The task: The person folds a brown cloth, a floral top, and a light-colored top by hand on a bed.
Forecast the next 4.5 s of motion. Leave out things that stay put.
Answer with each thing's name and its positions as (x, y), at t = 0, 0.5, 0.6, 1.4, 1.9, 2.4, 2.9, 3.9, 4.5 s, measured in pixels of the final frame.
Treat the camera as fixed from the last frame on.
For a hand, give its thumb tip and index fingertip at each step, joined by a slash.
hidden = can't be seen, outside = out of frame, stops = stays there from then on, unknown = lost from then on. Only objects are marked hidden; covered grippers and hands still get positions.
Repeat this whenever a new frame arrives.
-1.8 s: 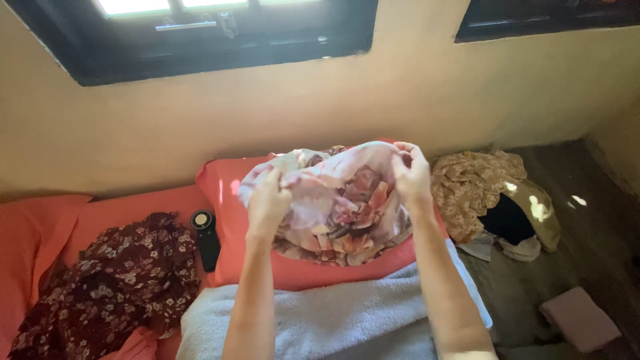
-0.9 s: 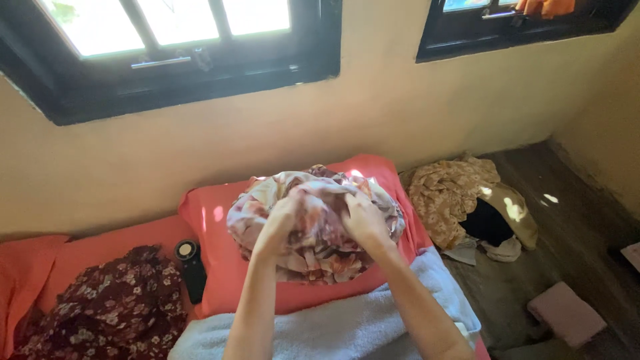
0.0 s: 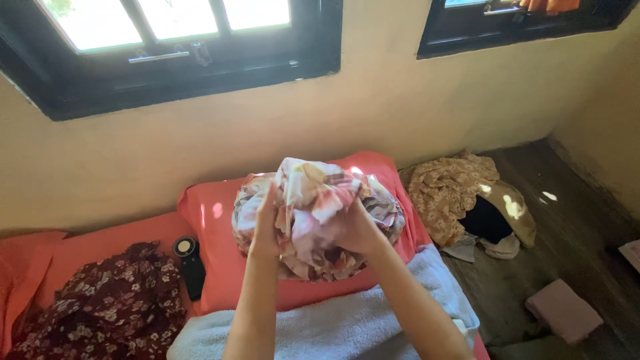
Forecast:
white and pink floral top: (316, 218) (329, 219) (328, 220) (320, 222) (325, 220) (314, 223) (316, 219) (315, 222) (320, 226)
left hand: (271, 184)/(294, 191) (256, 186)/(261, 184) (256, 184)/(260, 182) (263, 190)/(268, 199) (251, 188)/(255, 192) (320, 211)/(327, 206) (273, 206)/(259, 198) (268, 193)/(288, 192) (318, 221)/(321, 214)
right hand: (342, 188)/(319, 190) (399, 172)/(401, 159) (400, 177)/(400, 158) (380, 178)/(379, 186) (403, 169)/(399, 182) (344, 215)/(343, 185) (332, 213)/(330, 212) (319, 195)/(306, 199) (339, 202)/(323, 206)

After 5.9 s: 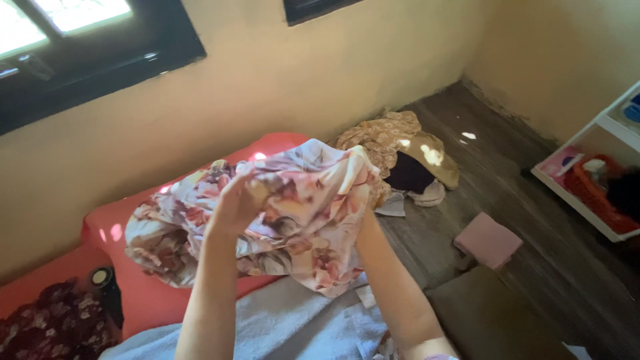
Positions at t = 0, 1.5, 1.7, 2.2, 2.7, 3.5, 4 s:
white and pink floral top: (280, 215) (212, 229) (221, 225) (234, 214) (229, 216) stops
left hand: (243, 168)/(260, 169) (107, 197)/(111, 200) (140, 192)/(141, 195) (166, 182)/(159, 182) (165, 181)/(168, 188) (168, 175)/(166, 182) (168, 179)/(164, 176)
right hand: (344, 160)/(321, 158) (237, 182)/(232, 171) (243, 173)/(248, 169) (244, 162)/(248, 162) (243, 164)/(248, 162) (197, 185)/(196, 179) (189, 187)/(187, 179)

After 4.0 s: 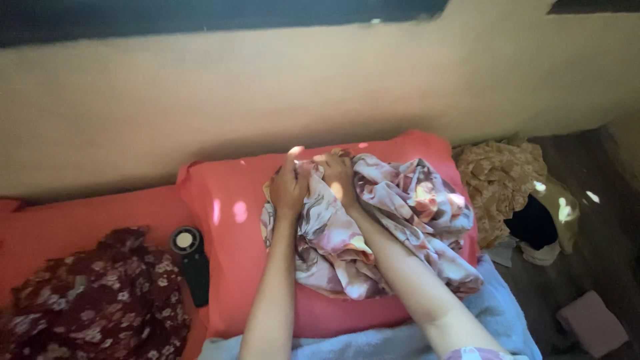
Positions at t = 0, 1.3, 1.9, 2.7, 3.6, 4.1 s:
white and pink floral top: (355, 226) (369, 244) (357, 252) (384, 219) (364, 221) (363, 218)
left hand: (310, 161)/(300, 153) (227, 210)/(229, 202) (151, 229)/(129, 204) (314, 201)/(332, 207) (294, 214)/(316, 216) (298, 213)/(316, 216)
right hand: (314, 172)/(314, 162) (474, 225)/(476, 213) (479, 225)/(471, 220) (449, 187)/(425, 184) (398, 229)/(401, 217) (460, 208)/(460, 201)

